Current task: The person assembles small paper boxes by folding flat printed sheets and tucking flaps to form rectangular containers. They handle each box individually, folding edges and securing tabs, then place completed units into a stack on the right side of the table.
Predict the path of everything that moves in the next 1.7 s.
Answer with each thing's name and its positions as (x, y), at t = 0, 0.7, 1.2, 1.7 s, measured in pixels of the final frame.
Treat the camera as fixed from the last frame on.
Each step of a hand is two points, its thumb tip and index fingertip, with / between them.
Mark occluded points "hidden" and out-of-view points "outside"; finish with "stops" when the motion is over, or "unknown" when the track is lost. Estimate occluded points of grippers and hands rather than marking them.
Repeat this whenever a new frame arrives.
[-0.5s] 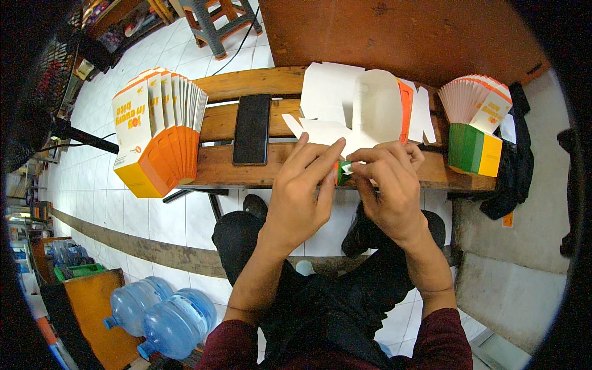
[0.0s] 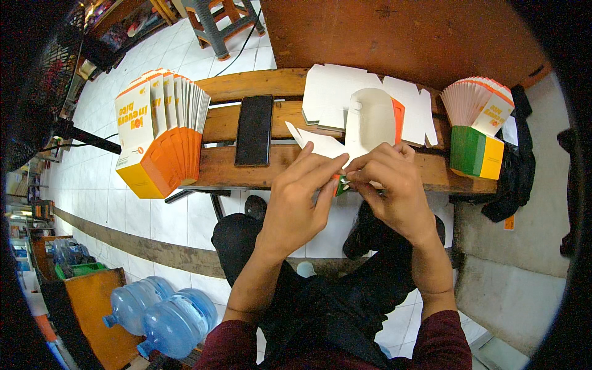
white paper box blank with orange and green print: (368, 136) (385, 197) (335, 228) (332, 199)
left hand: (333, 182)/(347, 153) (355, 233)/(356, 221) (325, 174)/(319, 166) (322, 169)/(319, 157)
right hand: (355, 184)/(357, 179) (448, 156)/(426, 155) (365, 192)/(365, 177) (375, 171)/(376, 163)

